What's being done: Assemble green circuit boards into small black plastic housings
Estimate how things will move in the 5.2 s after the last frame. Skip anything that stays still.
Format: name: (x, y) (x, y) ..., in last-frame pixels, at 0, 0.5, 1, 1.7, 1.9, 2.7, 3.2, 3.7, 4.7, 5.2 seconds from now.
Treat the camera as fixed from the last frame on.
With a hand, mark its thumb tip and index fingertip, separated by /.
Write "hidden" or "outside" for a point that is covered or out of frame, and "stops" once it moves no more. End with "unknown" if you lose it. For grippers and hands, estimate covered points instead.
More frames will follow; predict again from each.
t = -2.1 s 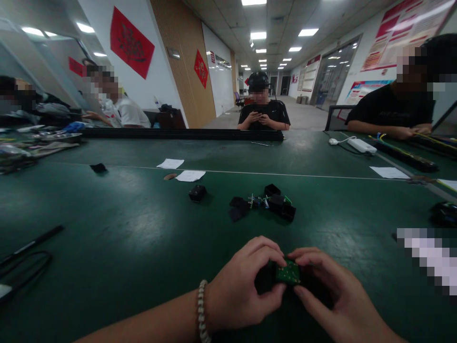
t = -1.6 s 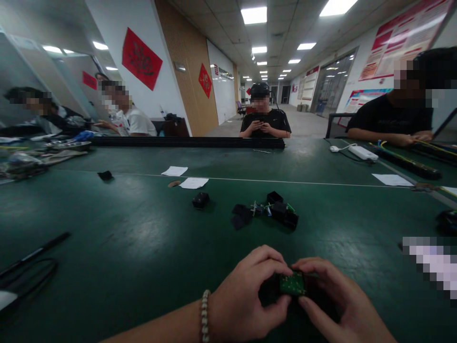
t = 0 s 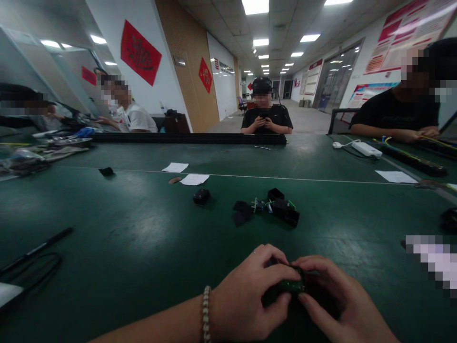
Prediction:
left hand: (285, 301)/(303, 280) (286, 300)/(304, 280) (285, 299)/(303, 277) (285, 299)/(301, 274) (285, 298)/(299, 270) (285, 295)/(296, 274) (283, 296)/(296, 276) (284, 295)/(297, 273) (286, 293)/(296, 270) (287, 291)/(297, 273)

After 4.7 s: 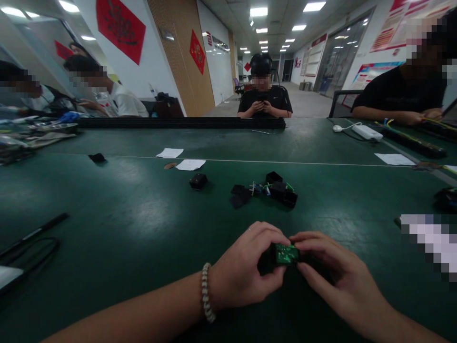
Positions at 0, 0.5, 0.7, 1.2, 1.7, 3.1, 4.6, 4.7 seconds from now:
left hand: (282, 269)/(292, 249) (282, 267)/(293, 251) (282, 268)/(292, 251) (282, 268)/(291, 257) stops

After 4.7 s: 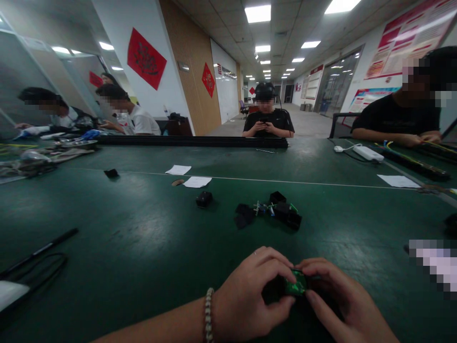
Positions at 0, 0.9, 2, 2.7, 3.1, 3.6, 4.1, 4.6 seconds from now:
black plastic housing with green circuit board: (295, 283) (296, 283) (294, 283) (293, 285) (295, 279) (293, 281) (293, 275) (294, 271)
left hand: (289, 302)/(299, 285) (290, 303)/(297, 283) (289, 303)/(298, 280) (289, 304)/(302, 285) (287, 299)/(301, 287) (287, 300)/(302, 290) (286, 297)/(297, 261) (292, 296)/(296, 262)
right hand: (310, 292)/(301, 284) (312, 291)/(301, 280) (310, 288)/(301, 281) (310, 295)/(302, 269) (310, 298)/(300, 267) (308, 297)/(297, 276) (307, 291)/(299, 269) (307, 289)/(298, 266)

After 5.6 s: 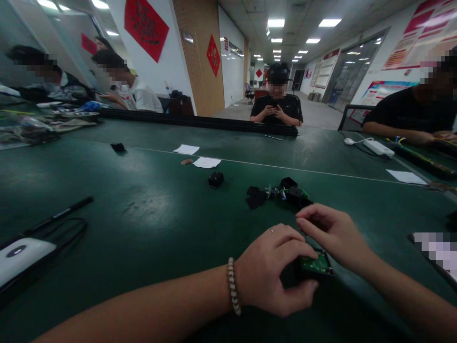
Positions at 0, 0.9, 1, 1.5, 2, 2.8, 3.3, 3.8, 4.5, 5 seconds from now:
black plastic housing with green circuit board: (314, 265) (314, 270) (314, 271) (307, 258) (307, 264) (308, 267) stops
flat black plastic cover: (253, 202) (259, 199) (277, 204) (318, 237) (326, 243) (326, 242) (326, 240) (325, 242) (328, 241) (332, 245)
left hand: (316, 290)/(319, 261) (316, 294)/(319, 264) (316, 293)/(319, 263) (306, 280)/(316, 257) (301, 278)/(314, 258) (305, 285)/(315, 259) stops
right hand: (297, 220)/(294, 221) (269, 201)/(257, 199) (284, 207)/(275, 204) (322, 249)/(320, 235) (325, 244)/(321, 244) (327, 242)/(322, 247) (326, 244)/(322, 247) (327, 244)/(318, 247) (330, 244)/(325, 253) (326, 252)/(344, 263)

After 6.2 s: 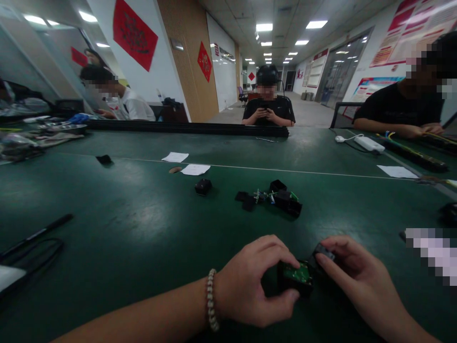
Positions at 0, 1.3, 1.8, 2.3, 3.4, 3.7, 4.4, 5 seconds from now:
flat black plastic cover: (323, 255) (316, 250) (313, 250) (307, 252) (310, 251) (310, 252) (314, 251) (314, 252)
right hand: (316, 256)/(319, 250) (314, 262)/(311, 240) (315, 261)/(307, 247) (311, 263)/(309, 261) (310, 264)/(321, 273) (310, 266)/(320, 273) (310, 266)/(308, 244) (312, 265)/(309, 247)

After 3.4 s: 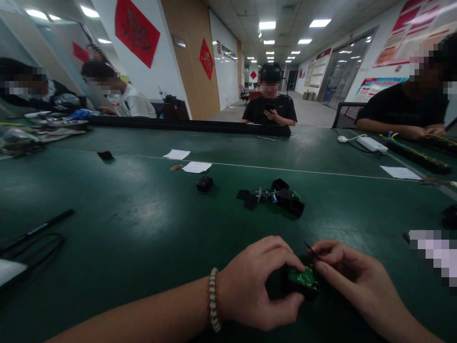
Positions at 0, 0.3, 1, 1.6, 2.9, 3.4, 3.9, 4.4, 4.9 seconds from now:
right hand: (313, 265)/(324, 275) (313, 267)/(323, 274) (313, 267)/(310, 245) (315, 266)/(312, 248) (321, 252)/(310, 247) (319, 260)/(314, 248) (317, 258)/(313, 255) (317, 256)/(311, 243) (317, 256)/(316, 250)

